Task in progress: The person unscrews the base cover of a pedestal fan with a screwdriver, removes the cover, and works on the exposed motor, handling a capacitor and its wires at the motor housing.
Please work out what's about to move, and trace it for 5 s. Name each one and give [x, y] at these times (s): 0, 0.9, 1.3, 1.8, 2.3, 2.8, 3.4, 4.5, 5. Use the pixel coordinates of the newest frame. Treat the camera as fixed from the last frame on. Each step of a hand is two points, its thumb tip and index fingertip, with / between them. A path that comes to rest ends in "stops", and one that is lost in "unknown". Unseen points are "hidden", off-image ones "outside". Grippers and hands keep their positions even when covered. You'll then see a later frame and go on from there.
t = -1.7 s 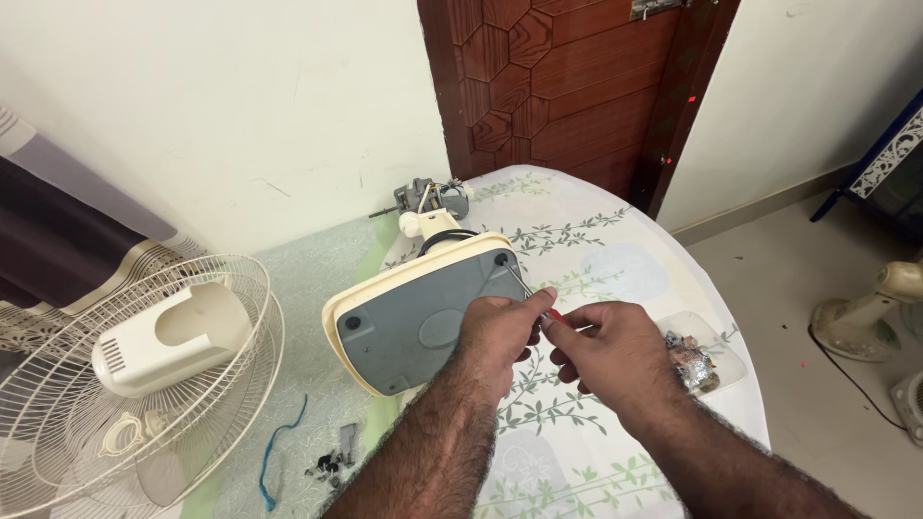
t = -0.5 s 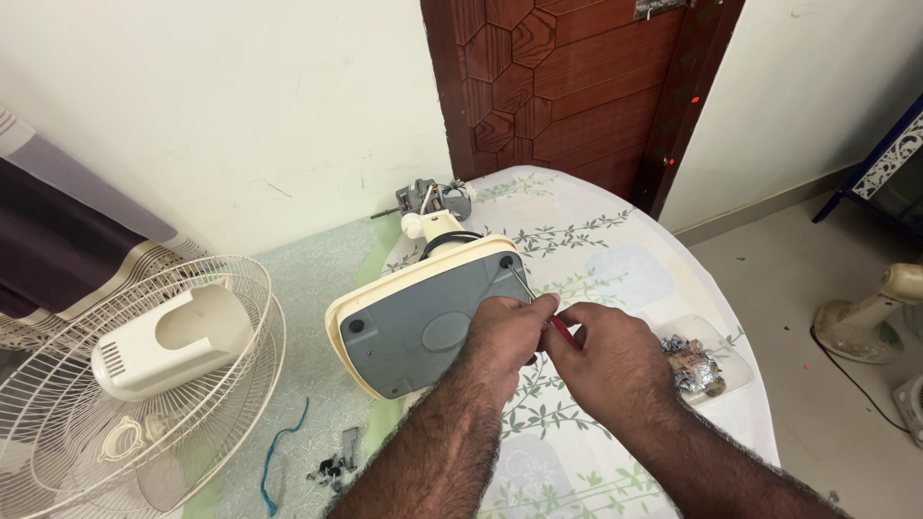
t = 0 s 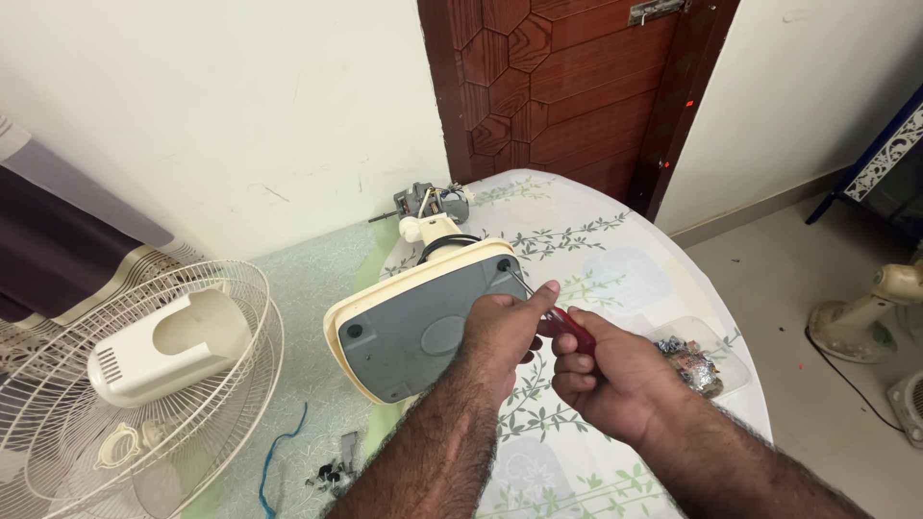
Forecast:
red-handled screwdriver: [555, 313] [545, 308] [545, 310] [542, 305] [534, 308] [532, 305] [529, 303] [419, 381] [343, 411]
cream fan body with grey base cover and motor: [425, 316] [432, 303] [428, 303] [426, 303] [421, 302] [420, 302] [420, 301] [412, 323] [388, 329]
left hand: [553, 286]/[539, 322] [482, 282]/[457, 241] [478, 275]/[458, 258] [482, 271]/[459, 267] [479, 272]/[455, 270] [477, 276]/[453, 266] [475, 276]/[454, 263] [349, 338]/[335, 284] [327, 357]/[305, 312]
right hand: [573, 311]/[561, 321] [546, 319]/[562, 333] [558, 306]/[540, 318] [537, 311]/[545, 312] [540, 306]/[524, 317] [533, 313]/[524, 320] [534, 302]/[519, 317] [415, 377]/[404, 385] [335, 408]/[328, 413]

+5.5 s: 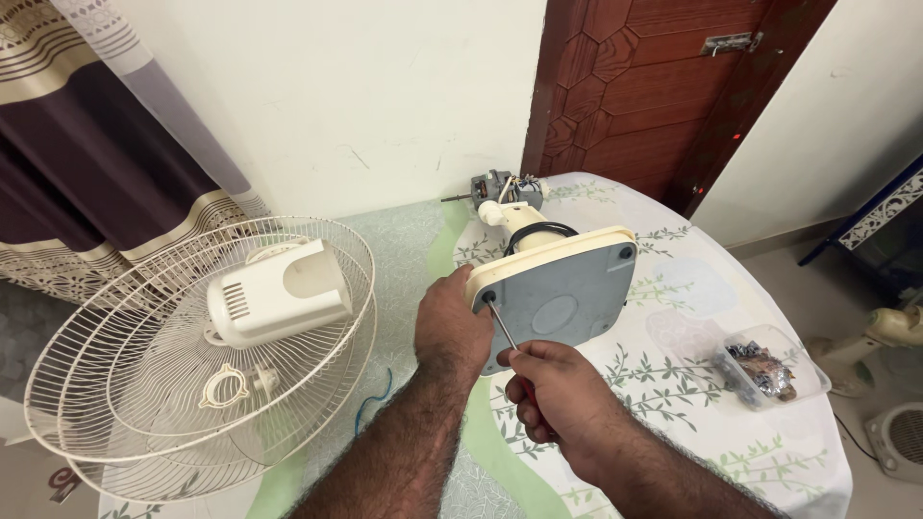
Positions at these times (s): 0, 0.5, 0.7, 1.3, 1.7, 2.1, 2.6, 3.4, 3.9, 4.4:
right hand: [517, 362]/[497, 367] [512, 354]/[493, 367] [512, 356]/[521, 366] [510, 348]/[503, 367] [518, 347]/[509, 360] [513, 350]/[518, 374] [518, 347]/[503, 361] [526, 340]/[504, 360] [507, 360]/[516, 380] [519, 343]/[501, 362]

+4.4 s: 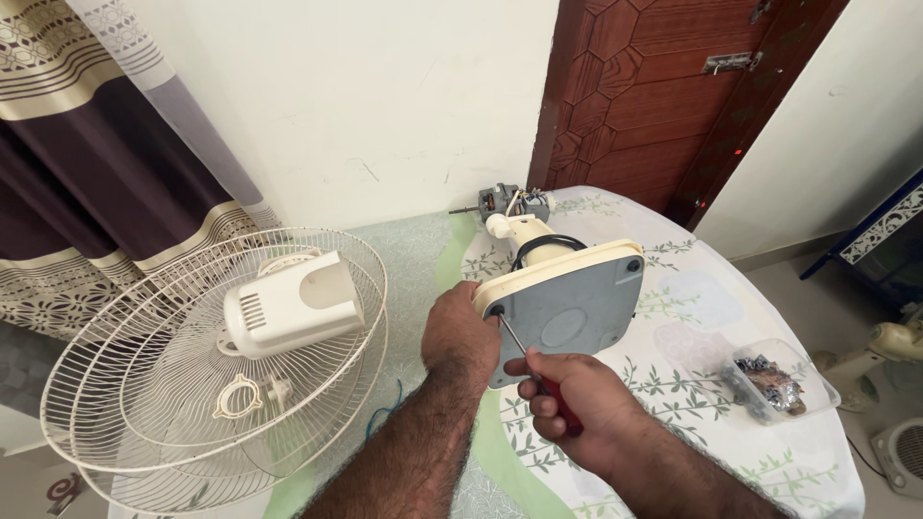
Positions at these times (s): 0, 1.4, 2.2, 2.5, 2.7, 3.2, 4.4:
red-handled screwdriver: [537, 371] [540, 376] [580, 445] [574, 455] [572, 455] [574, 455] [615, 421]
left hand: [497, 321]/[475, 292] [488, 330]/[481, 300] [470, 447]/[463, 435] [450, 485]/[440, 470] [436, 481]/[427, 462] [454, 457]/[449, 451] [556, 392]/[545, 382]
right hand: [535, 355]/[516, 373] [538, 362]/[517, 380] [560, 447]/[567, 458] [561, 467]/[563, 474] [559, 467]/[561, 475] [562, 469]/[560, 474] [606, 426]/[598, 431]

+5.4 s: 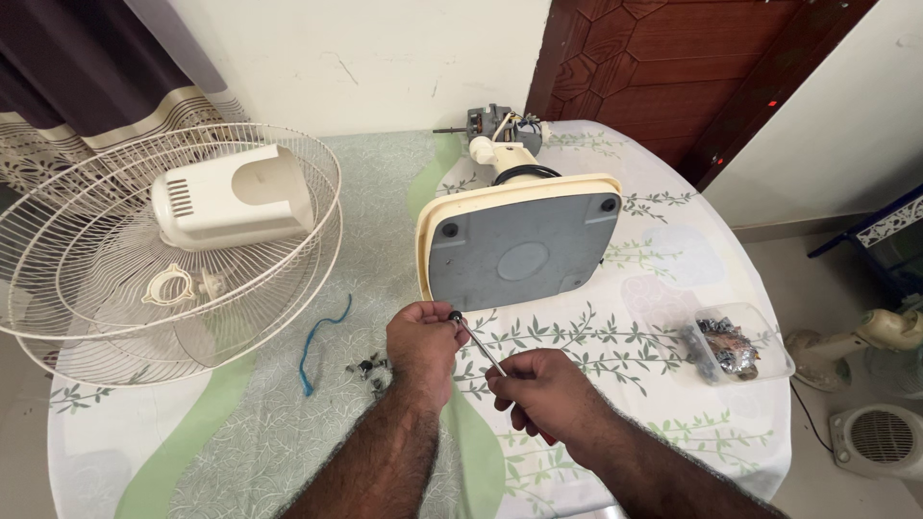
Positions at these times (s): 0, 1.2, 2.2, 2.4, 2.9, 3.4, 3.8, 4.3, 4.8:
red-handled screwdriver: [505, 378] [474, 410] [468, 374] [466, 370] [466, 365] [467, 365] [468, 364] [469, 370] [473, 379]
left hand: [452, 327]/[448, 311] [459, 332]/[445, 322] [446, 314]/[450, 314] [445, 310]/[449, 311] [445, 308]/[450, 308] [439, 314]/[445, 314] [443, 323]/[452, 326] [458, 352]/[474, 361] [478, 379]/[482, 378]
right hand: [492, 384]/[491, 394] [458, 401]/[457, 421] [454, 371]/[457, 390] [452, 367]/[456, 385] [452, 363]/[454, 378] [455, 362]/[457, 374] [458, 359]/[460, 375] [477, 355]/[473, 370] [492, 361]/[473, 367]

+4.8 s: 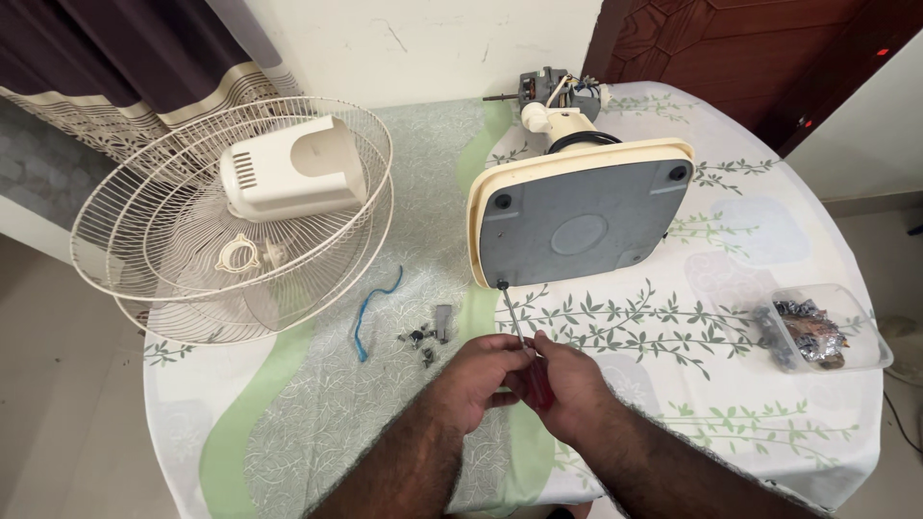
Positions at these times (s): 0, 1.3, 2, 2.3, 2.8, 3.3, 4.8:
left hand: [530, 354]/[533, 353] [509, 337]/[525, 348] [527, 340]/[529, 352] [533, 340]/[529, 357] [510, 337]/[527, 352] [525, 338]/[530, 353] [535, 343]/[524, 348]
right hand: [544, 336]/[524, 341] [546, 368]/[528, 374] [533, 369]/[531, 371] [528, 373]/[541, 369] [542, 366]/[524, 366] [544, 359]/[533, 364] [527, 372]/[533, 372]

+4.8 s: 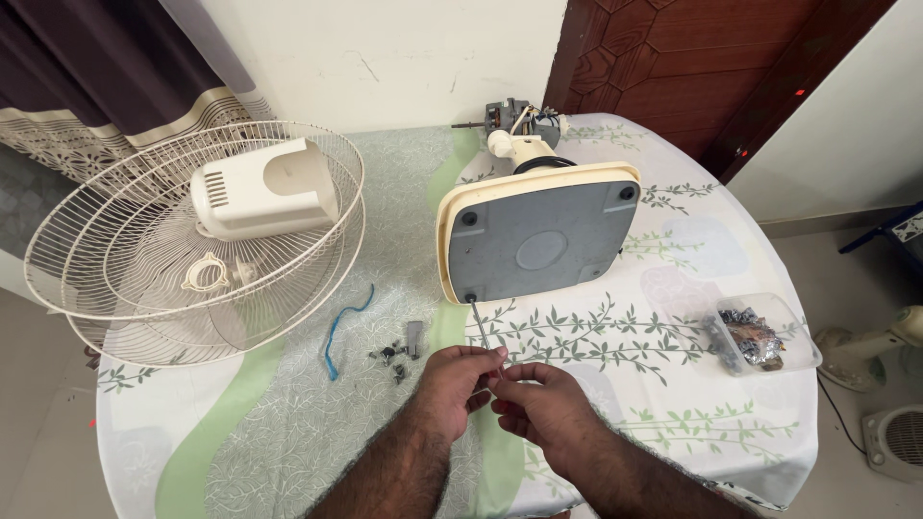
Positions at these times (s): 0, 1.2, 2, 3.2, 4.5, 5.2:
right hand: [494, 380]/[501, 380] [494, 376]/[502, 371] [516, 381]/[496, 373] [506, 368]/[494, 380] [491, 385]/[501, 391] [513, 377]/[495, 386]

